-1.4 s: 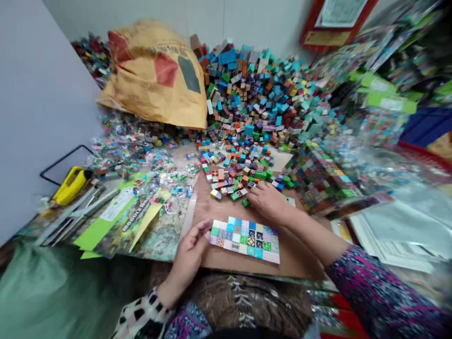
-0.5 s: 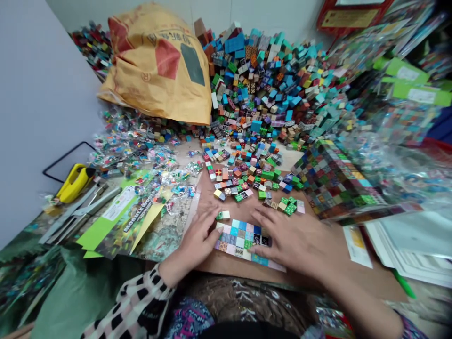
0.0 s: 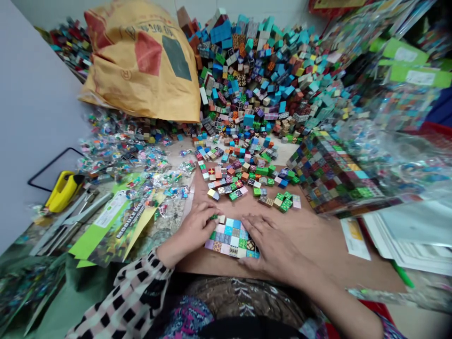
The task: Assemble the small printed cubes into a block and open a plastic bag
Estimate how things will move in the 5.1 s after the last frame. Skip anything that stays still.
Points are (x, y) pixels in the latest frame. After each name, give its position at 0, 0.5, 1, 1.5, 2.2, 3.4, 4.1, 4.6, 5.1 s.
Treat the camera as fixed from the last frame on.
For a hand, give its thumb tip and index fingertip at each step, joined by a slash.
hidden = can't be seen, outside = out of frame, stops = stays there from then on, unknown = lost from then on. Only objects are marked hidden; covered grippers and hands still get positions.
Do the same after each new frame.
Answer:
small two-row strip of printed cubes: (238, 193) (238, 193) (238, 193) (238, 193) (233, 193) (238, 204) (236, 204) (239, 203) (242, 204)
black and white cube pair: hidden hidden hidden hidden (223, 190) (224, 199) stops
left hand: (216, 219)/(222, 215) (215, 257)/(219, 211) (218, 254)/(228, 217) (224, 257)/(228, 221) (221, 193)/(224, 191) (220, 197)/(223, 198) unknown
right hand: (244, 257)/(240, 220) (258, 270)/(264, 218) (256, 260)/(257, 221) (251, 266)/(245, 227) (235, 201)/(237, 192) (242, 210)/(241, 202) (239, 210)/(239, 201) (245, 204)/(245, 190) (252, 209)/(252, 204)

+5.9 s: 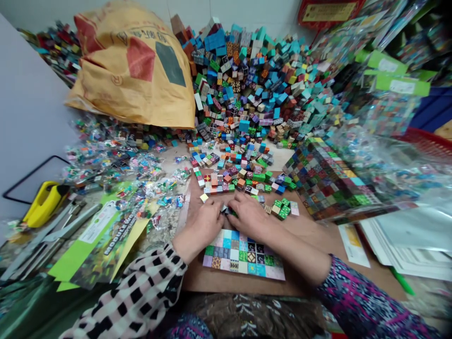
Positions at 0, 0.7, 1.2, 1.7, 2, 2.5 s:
small two-row strip of printed cubes: (230, 210) (237, 212) (240, 212) stops
left hand: (218, 214)/(224, 206) (225, 214)/(224, 211) (227, 210)/(230, 208) (229, 213)/(238, 205) (229, 211)/(239, 207) (227, 212)/(236, 211)
right hand: (230, 215)/(228, 209) (244, 219)/(244, 210) (247, 218)/(243, 211) (255, 222)/(249, 204) (259, 217)/(246, 210) (251, 218)/(246, 212)

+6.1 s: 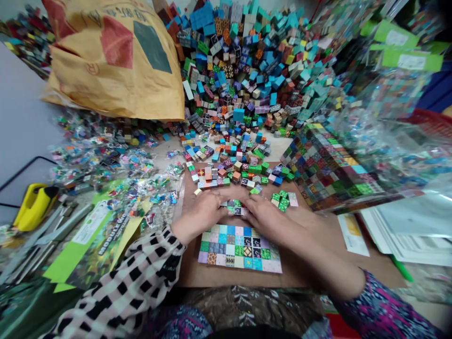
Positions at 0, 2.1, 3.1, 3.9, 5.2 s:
yellow-topped cube pair: (198, 192) (210, 207) (214, 206) stops
left hand: (227, 209)/(233, 201) (207, 214)/(212, 203) (217, 212)/(225, 201) (202, 212)/(204, 204) (199, 214)/(203, 207)
right hand: (243, 211)/(238, 207) (254, 241)/(240, 239) (243, 210)/(235, 209) (294, 260)/(282, 260) (263, 269)/(250, 269)

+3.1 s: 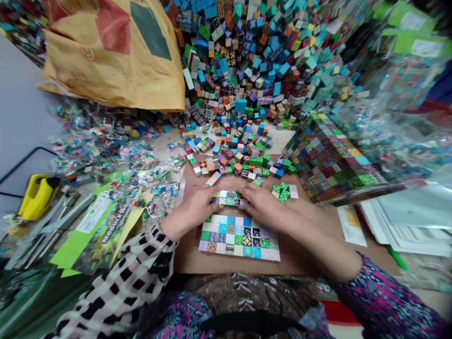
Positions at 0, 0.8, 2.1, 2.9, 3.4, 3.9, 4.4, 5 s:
left hand: (218, 204)/(225, 193) (202, 202)/(204, 195) stops
right hand: (243, 201)/(236, 200) (292, 249)/(280, 249) (262, 257)/(249, 257) (243, 255)/(230, 254) (229, 253)/(221, 254) (218, 254)/(208, 250) (267, 211)/(258, 204) (284, 207)/(289, 201)

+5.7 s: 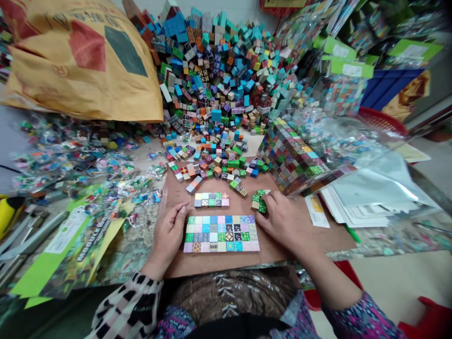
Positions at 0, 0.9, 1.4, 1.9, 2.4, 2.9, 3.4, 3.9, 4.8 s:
green patterned cube pair: (262, 205) (274, 235) (263, 240) stops
green and tan cube pair: (256, 202) (265, 209) (265, 209) (265, 209) (265, 209) (264, 212) (260, 223) stops
short green and pink cube row: (265, 193) (270, 198) (270, 198) (270, 198) (270, 198) (270, 198) (263, 206) (263, 206) (271, 205)
left hand: (185, 208)/(189, 203) (186, 209)/(190, 204) (186, 209)/(190, 204) (186, 209)/(190, 205) (186, 209)/(190, 204) (186, 209)/(190, 204) (189, 209)/(191, 204) (186, 209)/(189, 204) (261, 245)/(262, 228)
right hand: (260, 209)/(261, 206) (275, 240)/(264, 220) (269, 248)/(254, 226) (263, 249)/(253, 227) (267, 243)/(260, 223) (265, 217)/(257, 206) (263, 224)/(253, 215) (274, 212)/(262, 205) (274, 210)/(266, 203)

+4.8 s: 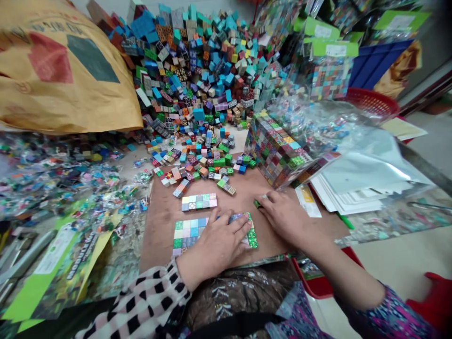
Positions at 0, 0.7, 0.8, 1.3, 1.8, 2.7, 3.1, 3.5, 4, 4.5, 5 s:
small two-row strip of printed cubes: (199, 202) (199, 202) (199, 202) (199, 202) (198, 204) (194, 206) (194, 206) (192, 209) (190, 214) (196, 212) (196, 212)
yellow-topped cube pair: (185, 203) (185, 203) (185, 203) (185, 203) (185, 205) (181, 206) (179, 206) (177, 211) (174, 217) hidden hidden
green and brown cube row: (227, 186) (227, 186) (227, 186) (227, 186) (227, 186) (227, 186) (227, 186) (227, 186) (224, 191) (220, 195) (214, 208)
left hand: (250, 244)/(252, 226) (181, 235)/(175, 217) (182, 234)/(176, 217) (179, 236)/(174, 219) (162, 235)/(166, 222) (164, 238)/(167, 222) (165, 238)/(167, 222) (176, 240)/(171, 222) (178, 239)/(173, 221) (193, 228)/(195, 210) (204, 224)/(204, 205)
right hand: (263, 207)/(256, 200) (233, 239)/(238, 210) (232, 237)/(237, 209) (230, 233)/(230, 207) (204, 209)/(202, 200) (192, 212)/(193, 202) (205, 196)/(204, 189) unknown

